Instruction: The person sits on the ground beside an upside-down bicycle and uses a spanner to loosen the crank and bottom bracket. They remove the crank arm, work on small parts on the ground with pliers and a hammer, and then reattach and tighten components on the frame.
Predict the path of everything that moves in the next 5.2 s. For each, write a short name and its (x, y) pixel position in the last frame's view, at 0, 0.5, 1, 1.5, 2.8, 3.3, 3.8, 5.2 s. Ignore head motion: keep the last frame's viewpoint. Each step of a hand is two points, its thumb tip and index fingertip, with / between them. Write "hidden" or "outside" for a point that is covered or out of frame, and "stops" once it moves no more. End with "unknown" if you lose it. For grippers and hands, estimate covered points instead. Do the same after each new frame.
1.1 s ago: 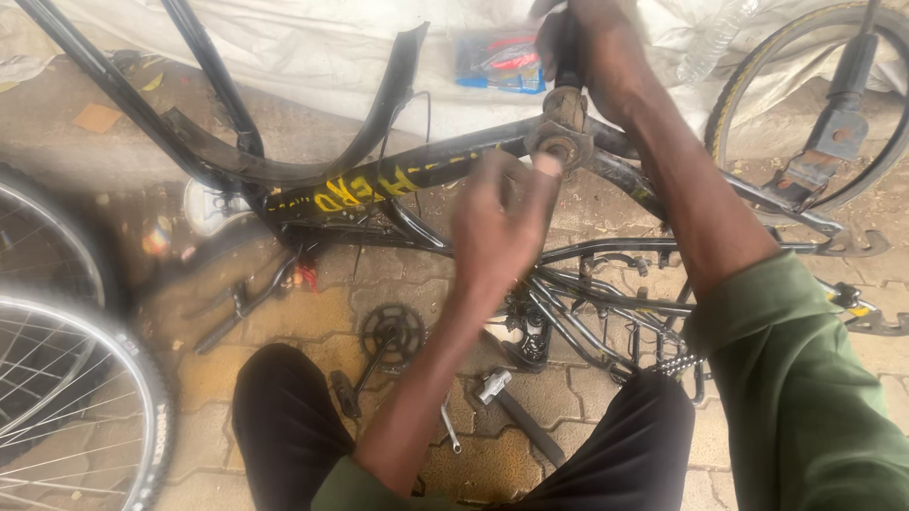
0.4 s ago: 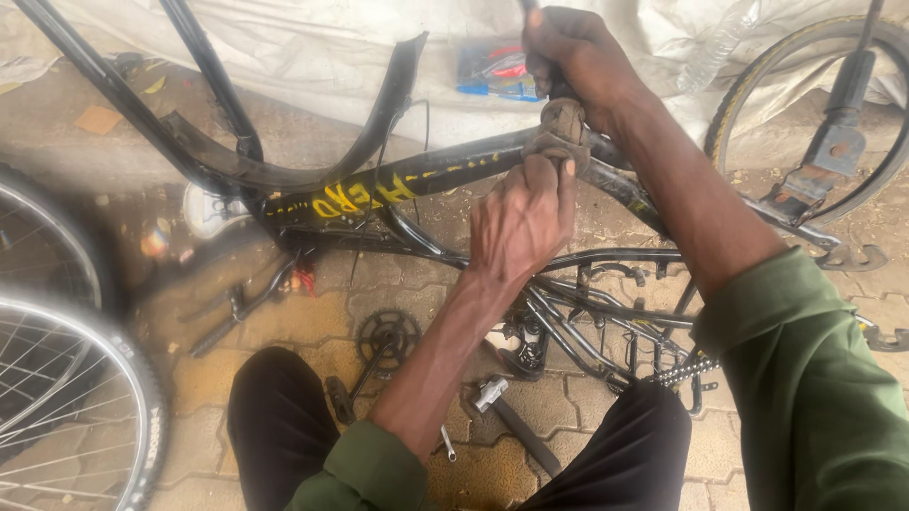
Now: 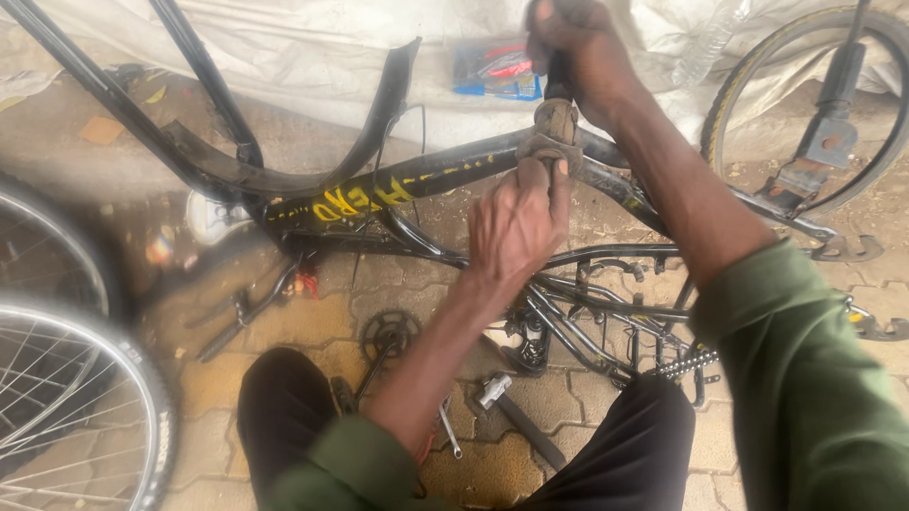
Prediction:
black crank arm with pedal: (557, 60) (562, 52) (478, 75) (577, 46) (648, 53) hidden hidden (491, 423)
small metal cotter pin: hidden hidden hidden hidden hidden (456, 343) (449, 348) (407, 272)
left hand: (555, 164)/(540, 189) (569, 160)/(547, 183) (553, 161)/(543, 189) (539, 161)/(571, 204) (536, 240)/(525, 256) (390, 310)/(456, 297) (419, 310)/(453, 307) (425, 269)/(431, 281)
right hand: (543, 8)/(535, 35) outside/(544, 23) (508, 74)/(498, 83) outside outside/(656, 19) unknown

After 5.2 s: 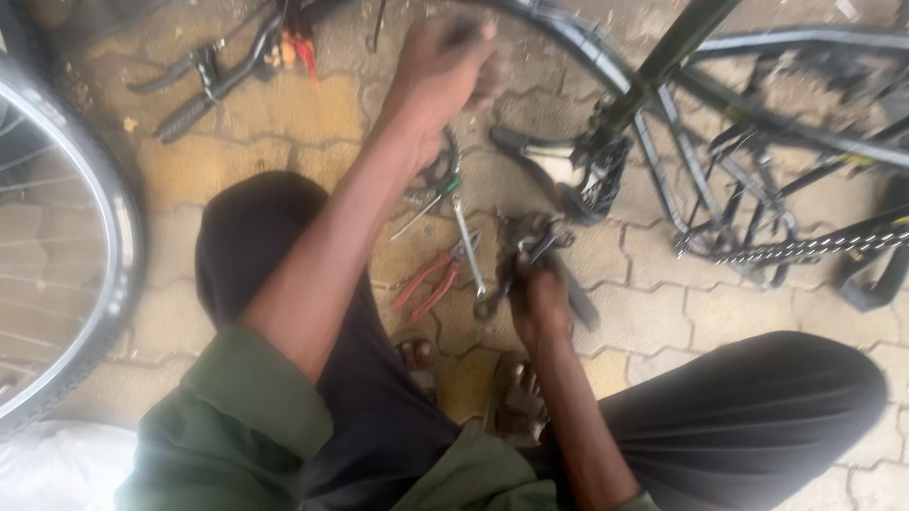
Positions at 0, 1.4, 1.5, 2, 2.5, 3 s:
small metal cotter pin: (463, 33) hidden hidden hidden (519, 145) (520, 146)
left hand: (492, 30)/(496, 55) (511, 36)/(517, 56) (512, 38)/(515, 58) (517, 83)/(499, 78) (514, 137)/(516, 156) (504, 153)/(503, 144)
right hand: (520, 255)/(522, 238) (462, 231)/(460, 222) (441, 235)/(439, 225) (450, 222)/(447, 211) (536, 146)/(539, 128) (529, 160)/(539, 141)

